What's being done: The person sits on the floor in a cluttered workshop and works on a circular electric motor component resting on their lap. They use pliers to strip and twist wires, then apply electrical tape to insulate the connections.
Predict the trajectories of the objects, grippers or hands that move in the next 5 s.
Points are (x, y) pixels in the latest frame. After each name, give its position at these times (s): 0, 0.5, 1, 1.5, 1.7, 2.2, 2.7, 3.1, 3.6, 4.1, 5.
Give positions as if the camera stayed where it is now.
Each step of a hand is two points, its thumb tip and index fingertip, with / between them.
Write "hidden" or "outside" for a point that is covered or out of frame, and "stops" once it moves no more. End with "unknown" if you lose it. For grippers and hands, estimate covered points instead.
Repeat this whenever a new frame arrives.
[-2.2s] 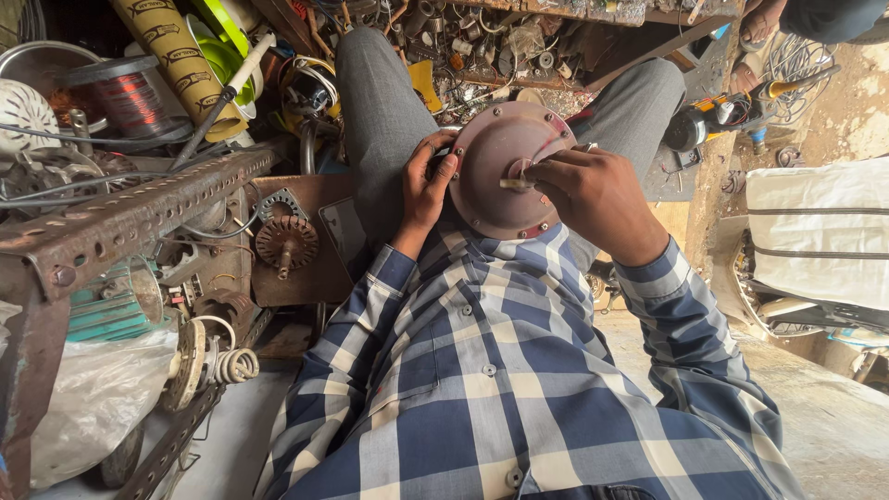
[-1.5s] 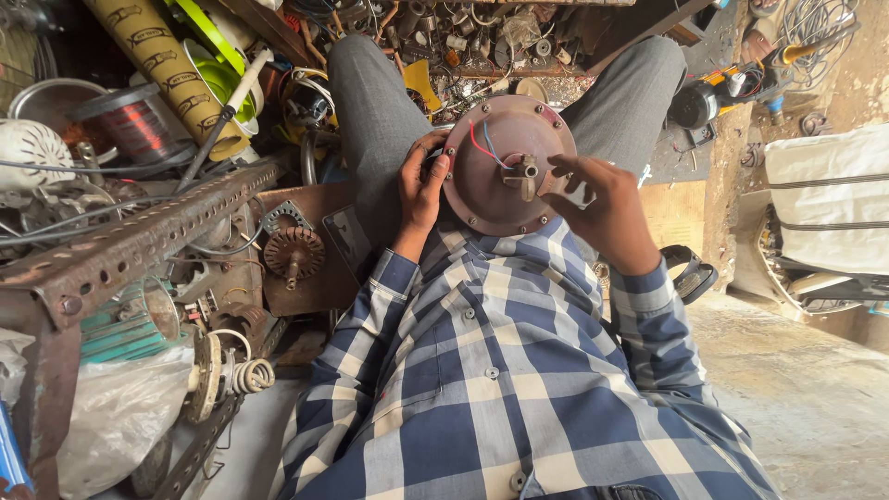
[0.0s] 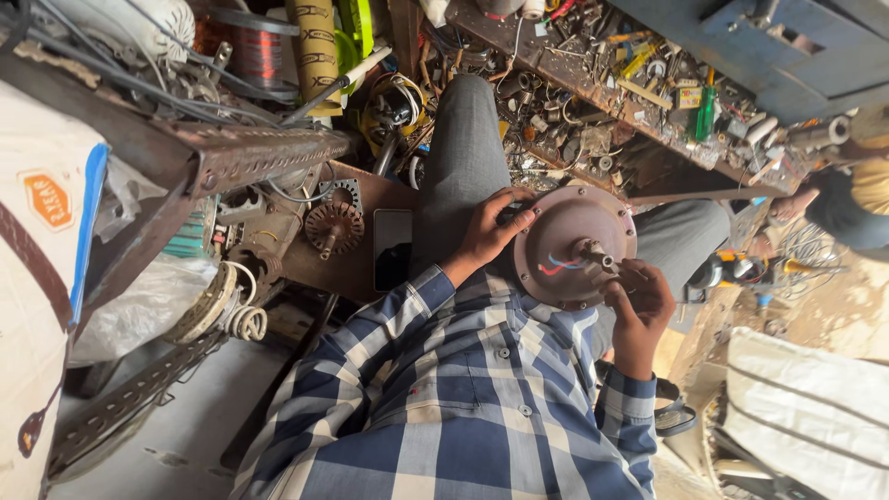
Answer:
right hand: (613, 283)/(625, 265) (622, 271)/(632, 256) (625, 266)/(630, 253) (627, 268)/(639, 255) (626, 269)/(640, 253) (624, 273)/(641, 252) (624, 274)/(642, 250) (630, 275)/(637, 256) (608, 282)/(627, 268) (619, 279)/(636, 266) (619, 289)/(624, 285)

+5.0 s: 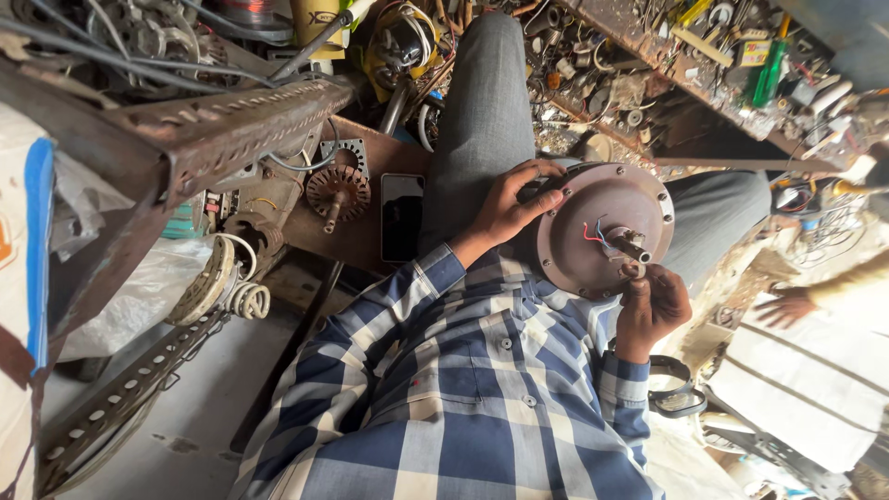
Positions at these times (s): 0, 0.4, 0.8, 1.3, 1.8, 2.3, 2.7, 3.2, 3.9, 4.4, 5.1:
round maroon fan motor: (606, 229) (608, 234) (605, 236) (604, 238) (604, 240) (603, 239) (600, 240) (604, 243) (606, 244) (604, 245) (596, 252)
right hand: (640, 274)/(645, 269) (640, 280)/(646, 275) (634, 282)/(641, 275) (631, 284)/(640, 279) (631, 286)/(640, 279) (623, 286)/(633, 280) (617, 289)/(628, 282) (611, 295)/(625, 290) (652, 302)/(631, 281) (613, 293)/(627, 283) (608, 292)/(622, 286)

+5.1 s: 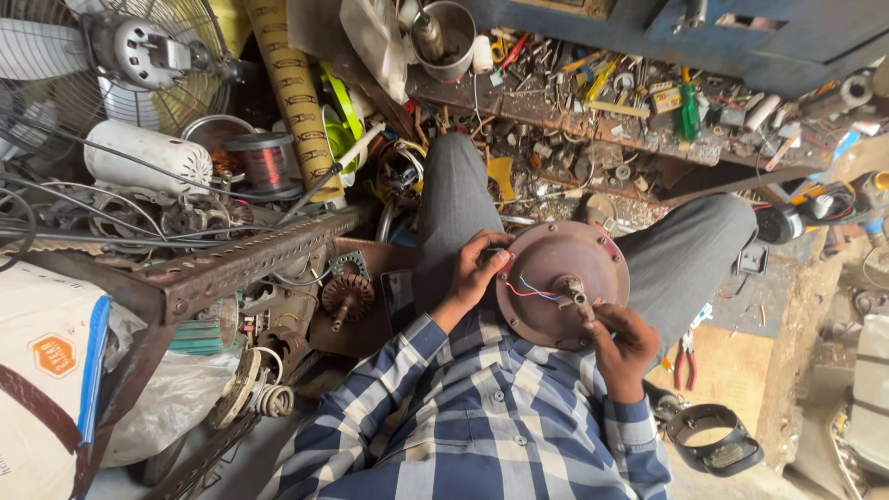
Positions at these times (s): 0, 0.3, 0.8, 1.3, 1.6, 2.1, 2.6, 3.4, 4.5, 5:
left hand: (505, 254)/(512, 244) (501, 250)/(506, 242) (499, 244)/(506, 237) (500, 241)/(508, 233) (502, 241)/(508, 233) (502, 238)/(509, 231) (501, 239)/(509, 231) (493, 230)/(502, 225) (506, 238)/(512, 230) (505, 240)/(512, 232)
right hand: (589, 318)/(600, 309) (588, 316)/(598, 307) (579, 309)/(588, 298) (583, 309)/(593, 292) (585, 304)/(579, 289) (568, 304)/(585, 294) (576, 319)/(570, 302) (572, 298)/(577, 296) (570, 291)/(593, 290) (568, 290)/(590, 281)

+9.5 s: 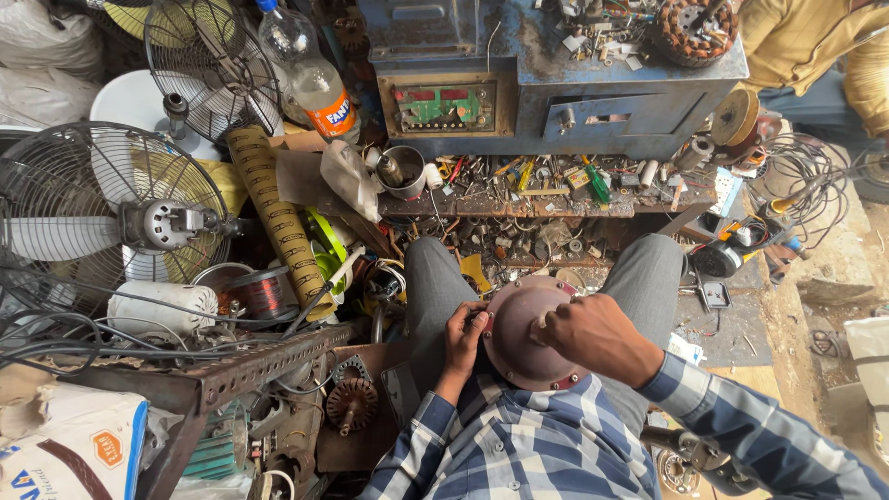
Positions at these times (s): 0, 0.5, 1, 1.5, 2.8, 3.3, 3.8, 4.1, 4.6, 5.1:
round maroon fan motor: (538, 333) (538, 330) (543, 324) (545, 326) (550, 321) stops
left hand: (483, 314)/(488, 307) (485, 314)/(490, 306) (485, 312)/(491, 305) (488, 315)/(493, 308) (543, 353)/(535, 324) (548, 347)/(552, 314) (530, 339)/(525, 332) (530, 341)/(523, 338) (530, 344)/(524, 338) (518, 328)/(513, 323)
right hand: (547, 331)/(565, 335) (554, 334)/(548, 330) (551, 334)/(552, 321) (554, 334)/(555, 324) (621, 327)/(627, 329) (611, 329)/(616, 331) (588, 348)/(590, 341) (575, 357)/(577, 353) (540, 376)/(540, 335) (548, 371)/(553, 354)

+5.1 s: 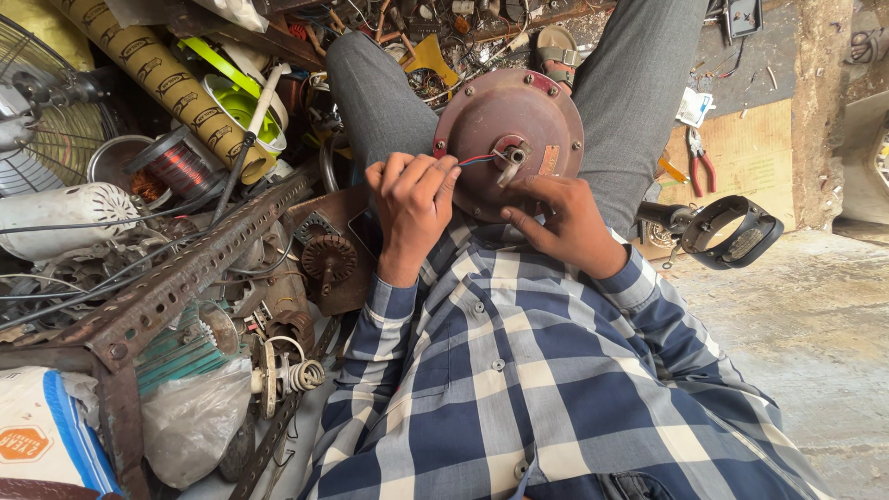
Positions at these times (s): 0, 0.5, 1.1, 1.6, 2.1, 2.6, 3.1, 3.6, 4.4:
left hand: (461, 168)/(455, 161) (399, 127)/(381, 94) (521, 202)/(507, 173) (510, 187)/(499, 163) (517, 191)/(499, 157) (511, 196)/(492, 156) (499, 202)/(491, 159) (498, 193)/(483, 154) (498, 216)/(499, 204)
right hand: (505, 215)/(510, 193) (544, 182)/(549, 181) (576, 129)/(575, 111) (582, 120)/(582, 105) stops

